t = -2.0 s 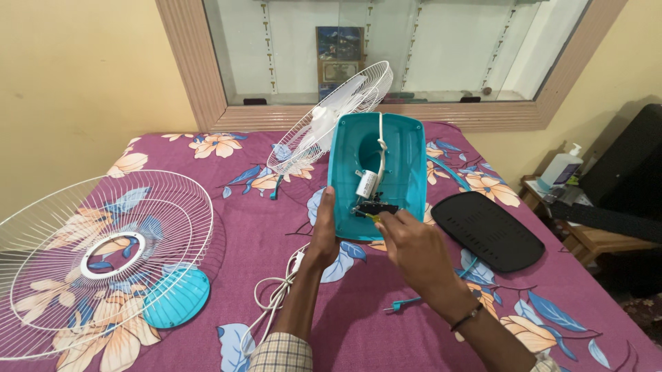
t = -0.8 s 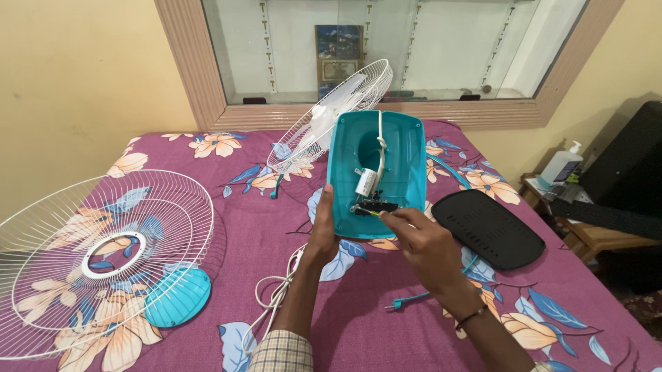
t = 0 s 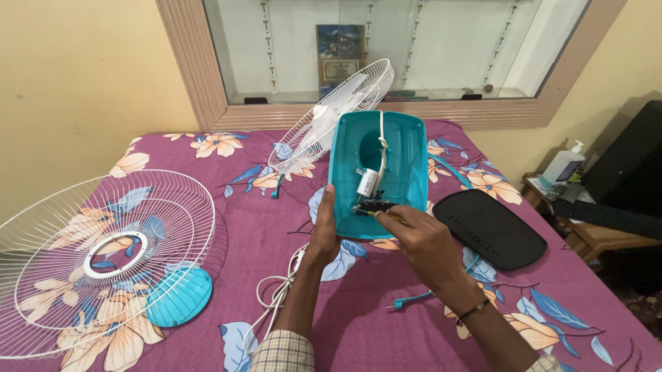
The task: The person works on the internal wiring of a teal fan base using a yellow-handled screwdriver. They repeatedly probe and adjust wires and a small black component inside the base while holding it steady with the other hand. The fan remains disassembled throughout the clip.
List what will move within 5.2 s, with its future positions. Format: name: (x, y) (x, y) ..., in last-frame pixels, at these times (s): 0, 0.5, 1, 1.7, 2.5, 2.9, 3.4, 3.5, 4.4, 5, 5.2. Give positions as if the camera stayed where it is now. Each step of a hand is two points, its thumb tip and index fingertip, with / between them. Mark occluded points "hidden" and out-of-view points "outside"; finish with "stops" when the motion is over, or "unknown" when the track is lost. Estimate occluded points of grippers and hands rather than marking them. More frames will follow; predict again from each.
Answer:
table fan with teal base: (378, 169) (374, 168) (372, 168) (372, 172) (375, 172) (370, 174) (370, 184) (368, 186) (374, 176) (373, 174) (369, 169)
yellow-handled screwdriver: (379, 215) (376, 209) (370, 217) (383, 220) (378, 220) (372, 219) (364, 230) (362, 233) (381, 228) (373, 222) (369, 221)
left hand: (327, 187)/(347, 183) (326, 186)/(346, 182) (324, 186)/(344, 180) (320, 187)/(339, 180) (322, 191)/(343, 185) (318, 192)/(335, 185) (323, 197)/(345, 198) (320, 199)/(342, 199) (321, 193)/(342, 185) (321, 191)/(341, 187) (317, 186)/(335, 183)
right hand: (393, 231)/(380, 212) (383, 215)/(377, 205) (370, 219)/(376, 223) (393, 232)/(387, 215) (398, 240)/(383, 214) (379, 228)/(378, 216) (362, 232)/(374, 239) (363, 234)/(376, 245) (397, 242)/(384, 222) (384, 235)/(378, 217) (370, 230)/(374, 219)

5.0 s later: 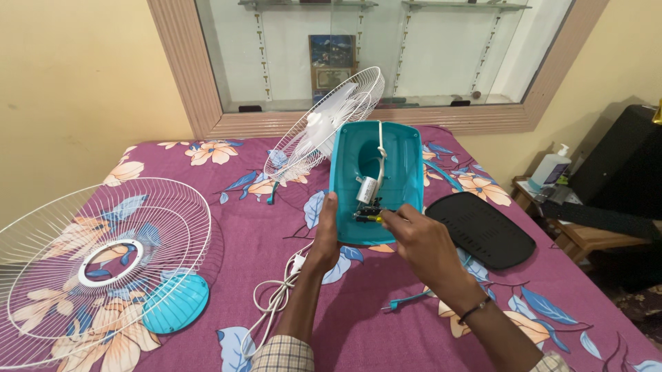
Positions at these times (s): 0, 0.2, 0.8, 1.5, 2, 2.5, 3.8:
table fan with teal base: (376, 177) (372, 172) (368, 175) (380, 167) (386, 162) (384, 164) (376, 167)
yellow-handled screwdriver: (379, 219) (374, 218) (366, 221) (395, 214) (396, 205) (393, 207) (388, 216)
left hand: (331, 192)/(347, 189) (327, 188)/(340, 185) (323, 188)/(340, 184) (334, 182)/(350, 179) (340, 176)/(353, 174) (338, 176)/(352, 175) (328, 180)/(342, 175)
right hand: (388, 230)/(383, 214) (375, 226)/(379, 217) (367, 220)/(373, 225) (400, 221)/(399, 208) (402, 217)/(398, 201) (397, 218)/(396, 205) (393, 208)/(391, 220)

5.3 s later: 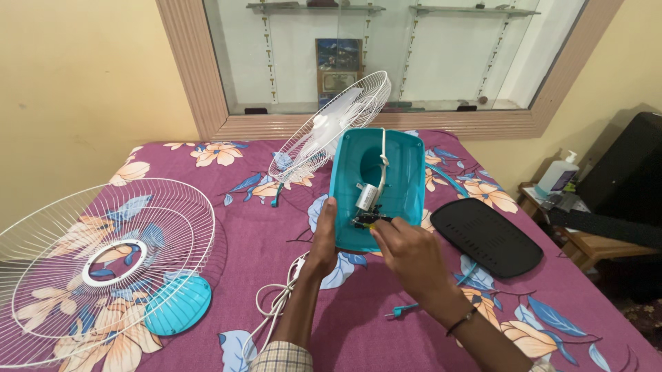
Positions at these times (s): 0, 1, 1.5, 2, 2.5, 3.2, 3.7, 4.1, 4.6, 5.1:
table fan with teal base: (376, 183) (370, 185) (371, 186) (382, 218) (395, 221) (428, 233) (414, 204) (406, 195) (393, 204) (373, 202)
yellow-handled screwdriver: (372, 227) (376, 233) (379, 235) (427, 238) (439, 250) (486, 256) (446, 244) (438, 237) (429, 250) (444, 264)
left hand: (329, 193)/(345, 190) (326, 195)/(346, 192) (324, 196)/(346, 192) (344, 204)/(358, 207) (353, 206)/(359, 226) (421, 267)/(412, 252) (363, 232)/(392, 218) (412, 239)/(408, 221) (405, 239)/(389, 225) (390, 246)/(370, 228)
right hand: (373, 235)/(377, 229) (375, 228)/(380, 238) (379, 232)/(383, 237) (430, 244)/(425, 234) (442, 256)/(437, 245) (487, 253)/(471, 255) (448, 250)/(437, 242) (440, 243)/(431, 237) (432, 255)/(423, 249) (444, 272)/(447, 256)

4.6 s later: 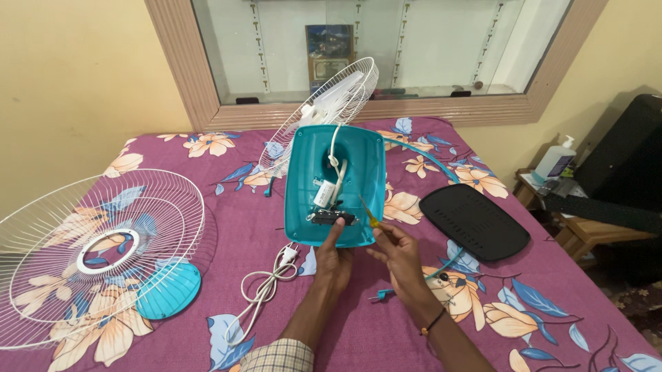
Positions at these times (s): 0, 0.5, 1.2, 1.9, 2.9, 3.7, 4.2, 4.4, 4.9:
table fan with teal base: (335, 179) (313, 176) (328, 152) (332, 158) (328, 155) (324, 158) stops
yellow-handled screwdriver: (374, 223) (377, 234) (380, 203) (380, 216) (370, 204) (364, 210) (368, 204) (363, 206) (362, 209)
left hand: (343, 211)/(334, 200) (326, 217)/(313, 202) (342, 190)/(327, 178) (343, 194)/(328, 182) (339, 191)/(322, 180) (335, 194)/(319, 183) (333, 195)/(317, 187) stops
right hand: (376, 228)/(370, 223) (376, 241)/(380, 226) (377, 206)/(381, 198) (380, 222)/(383, 213) (369, 210)/(371, 204) (356, 205)/(361, 202) (369, 209)/(368, 198) (366, 216)/(364, 204) (364, 214)/(365, 208)

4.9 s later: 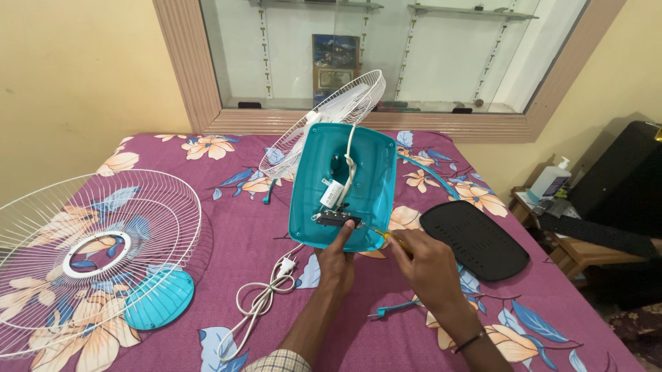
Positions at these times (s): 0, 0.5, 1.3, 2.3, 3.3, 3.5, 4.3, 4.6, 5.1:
yellow-handled screwdriver: (388, 237) (386, 238) (388, 238) (377, 246) (380, 236) (379, 235) (378, 237) (386, 233) (376, 234)
left hand: (354, 221)/(334, 208) (354, 223)/(335, 210) (349, 224)/(331, 212) (348, 228)/(332, 214) (342, 224)/(322, 211) stops
right hand: (390, 242)/(392, 235) (393, 231)/(396, 243) (396, 250)/(392, 235) (382, 243)/(388, 254) (388, 248)/(385, 233) (387, 246)/(384, 231) (384, 232)/(387, 245) (387, 239)/(389, 229) (386, 248)/(379, 231)

